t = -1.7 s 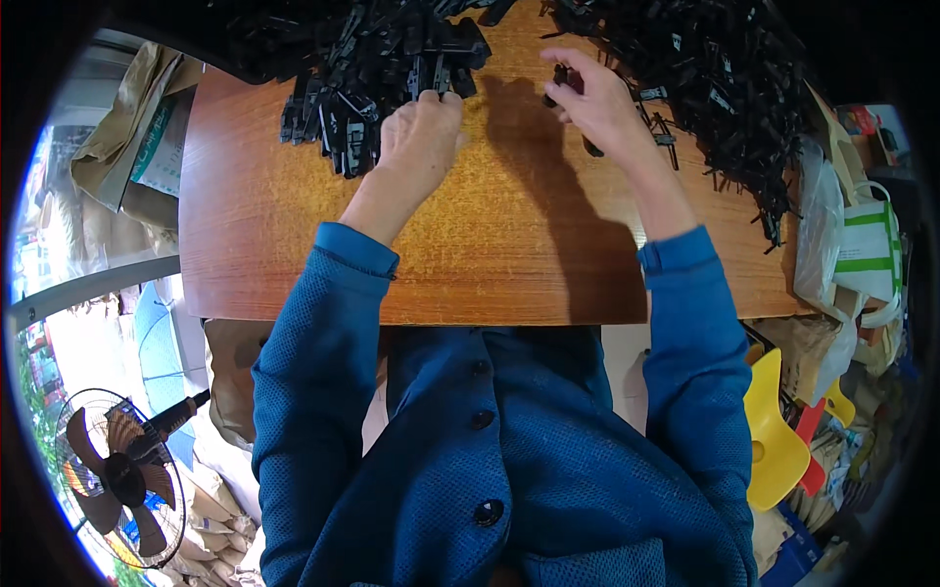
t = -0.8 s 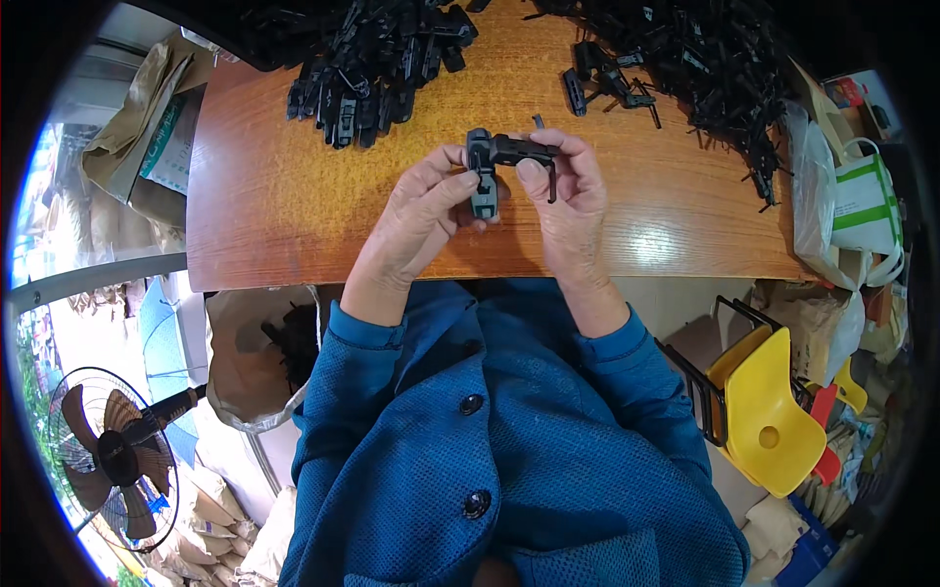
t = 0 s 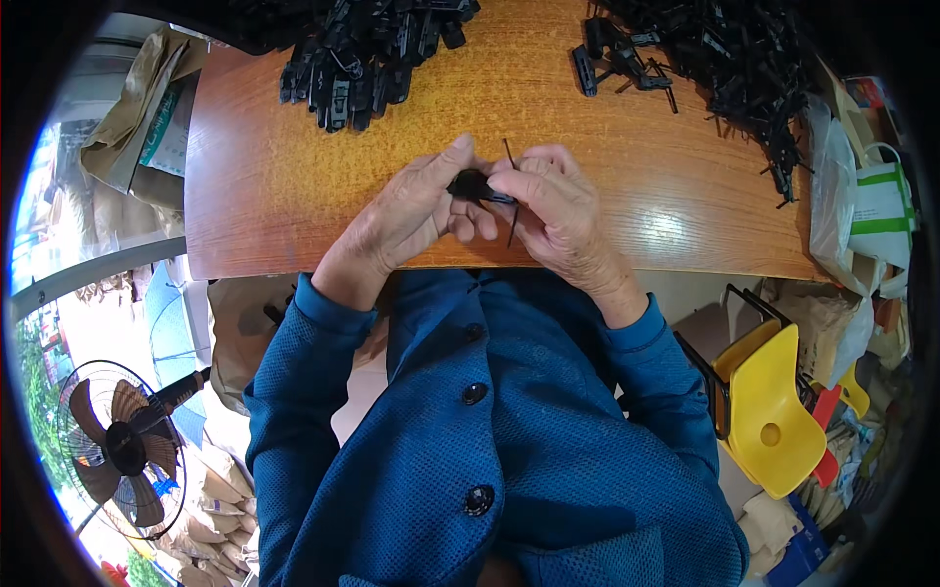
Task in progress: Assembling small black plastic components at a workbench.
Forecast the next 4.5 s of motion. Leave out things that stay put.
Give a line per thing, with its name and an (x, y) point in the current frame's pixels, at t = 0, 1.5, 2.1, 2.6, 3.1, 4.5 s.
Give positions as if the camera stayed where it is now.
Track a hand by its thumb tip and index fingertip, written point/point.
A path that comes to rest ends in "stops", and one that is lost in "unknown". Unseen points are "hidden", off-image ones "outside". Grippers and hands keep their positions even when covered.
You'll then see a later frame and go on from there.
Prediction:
flat black plastic base plate: (466, 185) hidden (398, 205) (418, 232) (413, 226) hidden
black plastic clip with prongs: (496, 191) hidden (407, 217) (429, 247) (423, 249) hidden
flat black plastic base plate: hidden (365, 75) (427, 146) (449, 169) (435, 168) (397, 320)
black plastic clip with prongs: hidden hidden (647, 77) (655, 83) (486, 169) (396, 353)
flat black plastic base plate: (583, 70) (548, 91) (542, 141) (498, 175) stops
left hand: (466, 137)/(502, 180) (368, 99)/(362, 88) (425, 167)/(419, 144) (451, 194)/(443, 179) (445, 192)/(435, 173) (399, 320)/(404, 318)
right hand: (499, 205)/(492, 184) (565, 87)/(564, 71) (553, 167)/(550, 155) (656, 98)/(657, 75) (508, 176)/(514, 156) (433, 335)/(419, 335)

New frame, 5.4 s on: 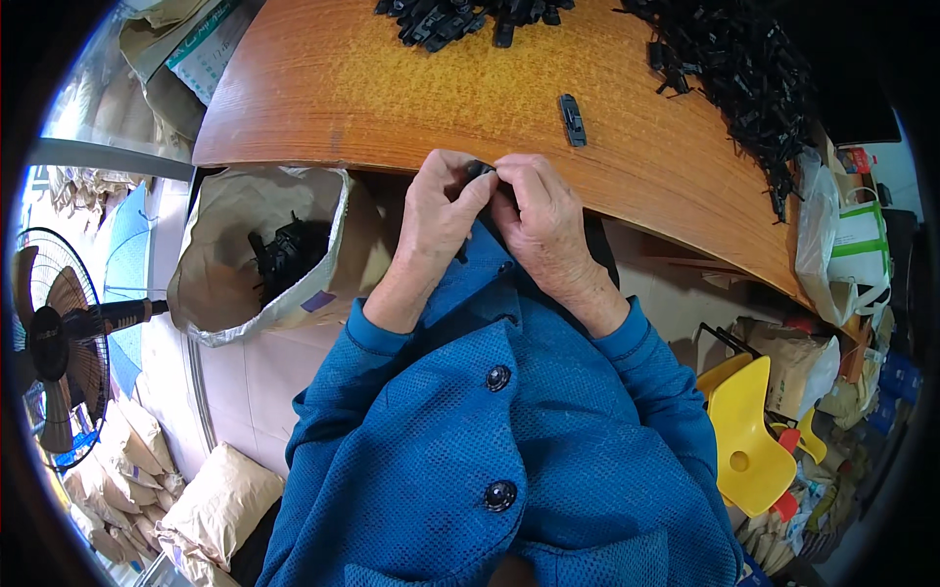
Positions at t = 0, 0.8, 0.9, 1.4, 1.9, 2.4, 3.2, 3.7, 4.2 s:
flat black plastic base plate: (476, 172) (454, 145) (450, 134) (404, 112) hidden hidden hidden hidden hidden
black plastic clip with prongs: hidden (474, 154) (472, 139) (447, 94) hidden hidden hidden hidden hidden
flat black plastic base plate: (571, 120) (571, 120) (571, 120) (571, 120) (571, 120) (551, 116) (483, 102) (499, 119) (511, 126)
black plastic clip with prongs: hidden hidden hidden hidden hidden (669, 50) (588, 50) (578, 66) (584, 42)
left hand: (494, 179)/(479, 173) (446, 149)/(449, 126) (445, 140)/(444, 115) (386, 107)/(383, 93) (508, 65)/(520, 47) (565, 91)/(576, 82) (491, 75)/(488, 59) (506, 97)/(506, 73) (521, 99)/(517, 78)
right hand: (502, 193)/(506, 175) (486, 166)/(507, 125) (472, 164)/(486, 126) (488, 123)/(503, 87) (685, 64)/(700, 57) (657, 50)/(671, 39) (579, 55)/(587, 32) (563, 79)/(580, 42) (582, 39)/(577, 37)

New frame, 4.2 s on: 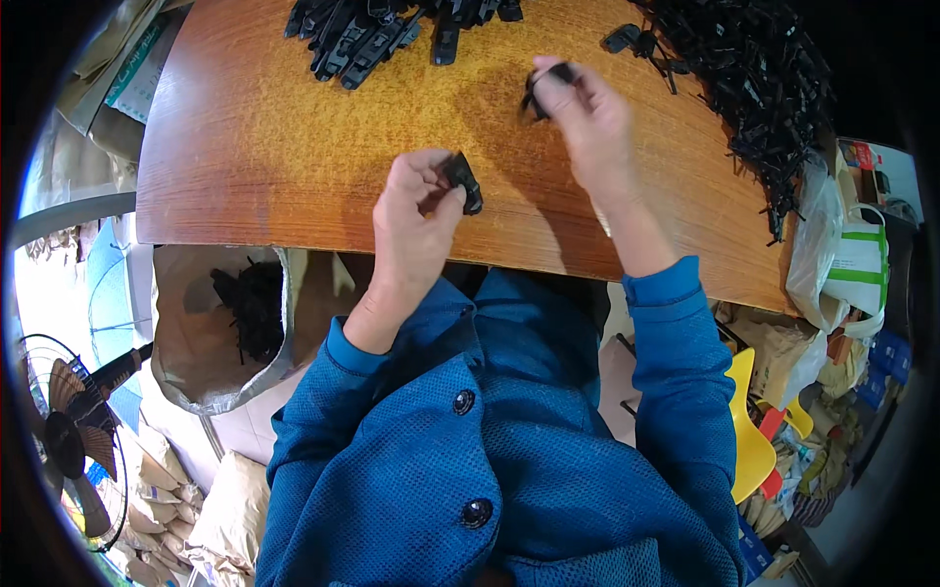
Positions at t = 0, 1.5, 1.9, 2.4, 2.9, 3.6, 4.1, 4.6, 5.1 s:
flat black plastic base plate: (461, 182) (443, 132) (457, 133) hidden hidden (344, 205) (373, 223) (307, 200) (259, 185)
black plastic clip with prongs: (551, 88) (464, 135) (480, 124) hidden hidden (360, 220) (395, 225) hidden hidden
black plastic clip with prongs: hidden (523, 92) (523, 92) (535, 87) (547, 82) (459, 131) (471, 141) (482, 140) (402, 134)
flat black plastic base plate: hidden (377, 38) (377, 38) (380, 25) (386, 31) (428, 99) (463, 117) (457, 123) (381, 120)
left hand: (459, 190)/(451, 162) (438, 119)/(423, 87) (456, 100)/(448, 73) (371, 35)/(355, 23) (383, 42)/(364, 37) (397, 110)/(394, 116) (438, 118)/(446, 132) (474, 125)/(461, 112) (388, 83)/(383, 78)
right hand: (546, 88)/(540, 77) (463, 149)/(470, 124) (467, 142)/(472, 126) (542, 92)/(512, 62) (558, 103)/(559, 85) (469, 143)/(455, 91) (483, 158)/(476, 125) (489, 143)/(497, 105) (517, 95)/(524, 75)

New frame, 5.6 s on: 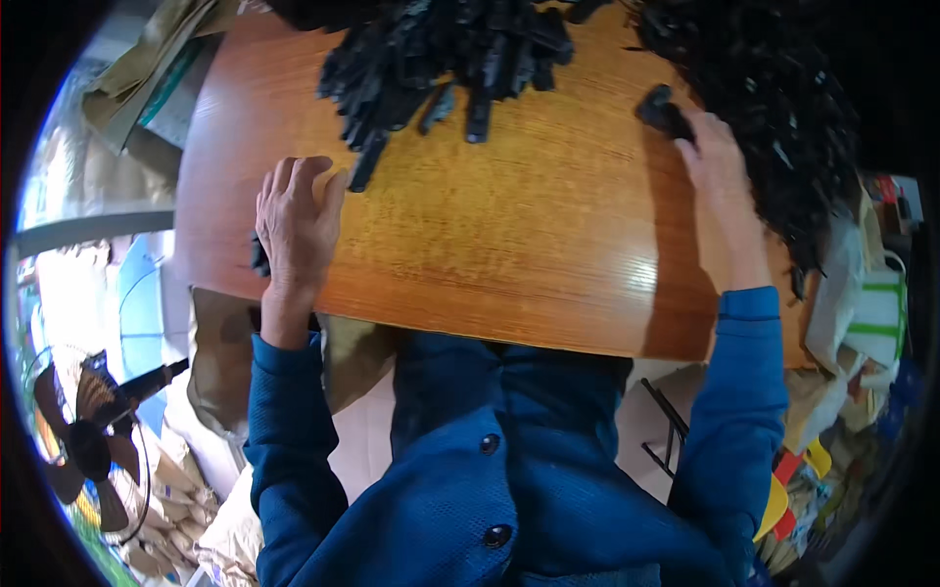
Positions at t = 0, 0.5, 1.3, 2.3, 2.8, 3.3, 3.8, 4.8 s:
flat black plastic base plate: (367, 161) (339, 163) (484, 246) (480, 234) (477, 239) (354, 230) stops
black plastic clip with prongs: hidden (687, 176) (563, 297) (504, 258) (514, 252) hidden hidden hidden
black plastic clip with prongs: (676, 123) (641, 142) (641, 142) (641, 142) (641, 142) (641, 142) (624, 177) (599, 191)
flat black plastic base plate: (438, 107) (438, 107) (438, 107) (438, 107) (438, 107) (438, 107) (479, 124) (505, 229)
left hand: (334, 181)/(316, 163) (362, 186)/(346, 179) (479, 279)/(485, 279) (494, 260)/(489, 258) (492, 254)/(482, 237) (424, 199)/(410, 174) (490, 152)/(469, 133) (488, 245)/(497, 233)
right hand: (682, 141)/(684, 109) (694, 191)/(698, 170) (570, 313)/(580, 286) (519, 288)/(512, 274) (499, 277)/(503, 237) (615, 183)/(627, 147) (653, 224)/(650, 208) (621, 231)/(634, 220)

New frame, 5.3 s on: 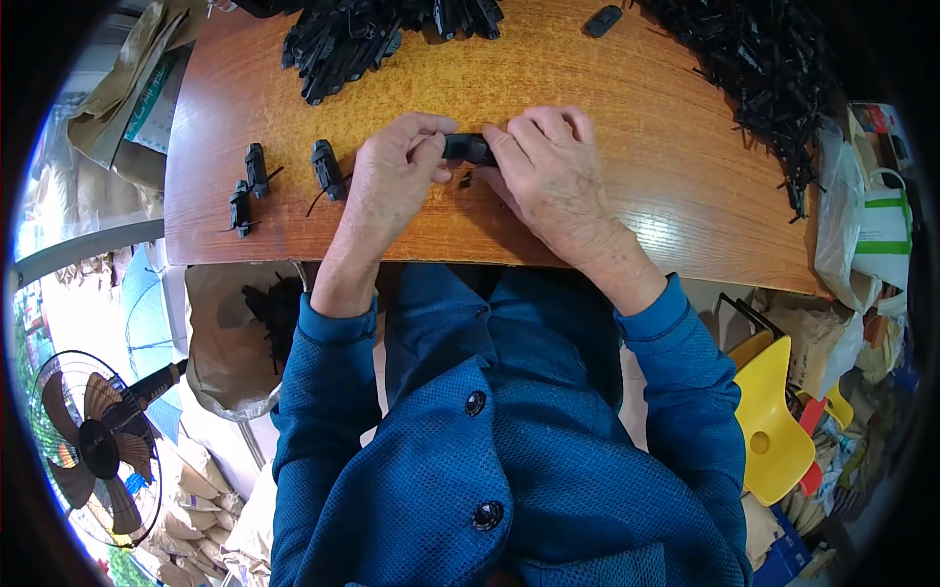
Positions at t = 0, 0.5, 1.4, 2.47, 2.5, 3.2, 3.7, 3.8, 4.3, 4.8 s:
black plastic clip with prongs: (482, 151) (463, 159) (426, 177) hidden hidden hidden hidden hidden hidden hidden
flat black plastic base plate: (460, 147) (462, 142) (385, 147) hidden hidden hidden hidden hidden hidden hidden
flat black plastic base plate: hidden hidden hidden hidden hidden (397, 12) (391, 10) (385, 16) (378, 40) (388, 89)
flat black plastic base plate: (602, 21) (602, 21) (602, 21) (602, 21) (602, 21) (602, 21) (602, 21) (580, 36) (508, 124) (508, 124)
bunch of black pronged clips: hidden hidden hidden hidden hidden outside outside outside (644, 64) (644, 64)
handful of black plastic parts: hidden hidden hidden hidden hidden hidden hidden hidden outside (567, 0)
left hand: (439, 137)/(449, 129) (479, 147)/(474, 125) (361, 151)/(367, 139) (191, 334)/(186, 326) (190, 317)/(187, 308) (385, 15)/(370, 11) (379, 23)/(368, 17) (375, 29)/(365, 23) (371, 55)/(362, 41) (378, 94)/(374, 88)
right hand: (496, 166)/(497, 134) (492, 159)/(490, 135) (418, 201)/(416, 119) (243, 390)/(225, 369) (243, 383)/(227, 363) outside outside outside outside outside

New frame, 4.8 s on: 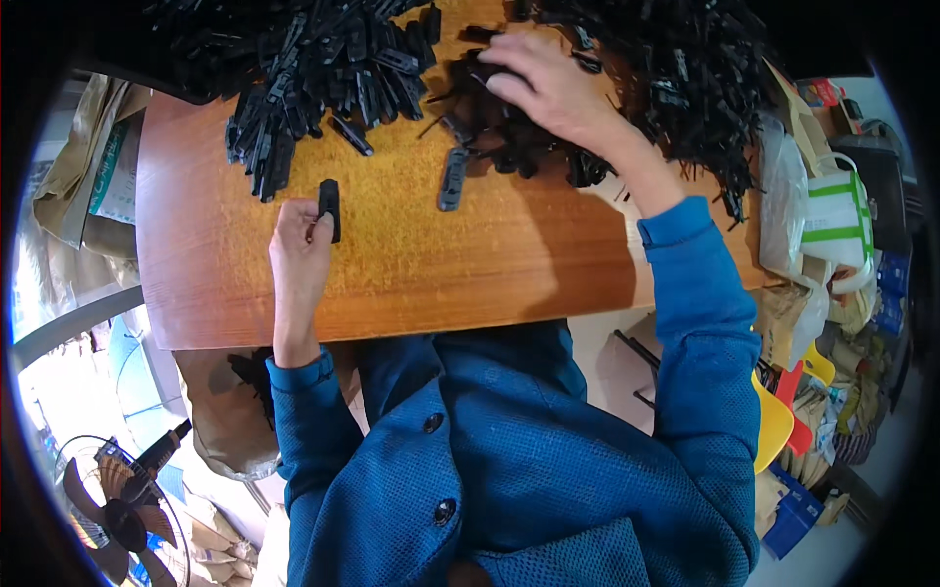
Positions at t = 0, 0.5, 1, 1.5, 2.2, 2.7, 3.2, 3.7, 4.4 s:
flat black plastic base plate: (329, 211) (355, 280) (336, 322) (357, 313) (370, 298) (383, 289) hidden hidden (380, 262)
flat black plastic base plate: (452, 178) (452, 178) (452, 178) (452, 178) (452, 178) (452, 178) (452, 178) (439, 191) (437, 183)
black plastic clip with prongs: hidden hidden (526, 114) (423, 303) (397, 309) (416, 308) hidden hidden (388, 306)
black plastic clip with prongs: hidden hidden (499, 189) (499, 189) (499, 189) (499, 189) (506, 174) (474, 195) (452, 249)
handful of black plastic parts: (485, 81) (479, 105) stops
left hand: (322, 218)/(317, 213) (350, 286)/(347, 272) (327, 326)/(338, 277) (349, 323)/(360, 270) (381, 311)/(380, 284) (374, 296)/(382, 274) (395, 231)/(399, 207) (399, 243)/(389, 233) (405, 252)/(399, 254)
right hand: (501, 79)/(496, 49) (535, 225)/(532, 200) (546, 114)/(530, 116) (427, 304)/(410, 262) (389, 314)/(393, 302) (387, 320)/(393, 300) (535, 188)/(495, 177) (472, 218)/(460, 185) (471, 264)/(452, 246)

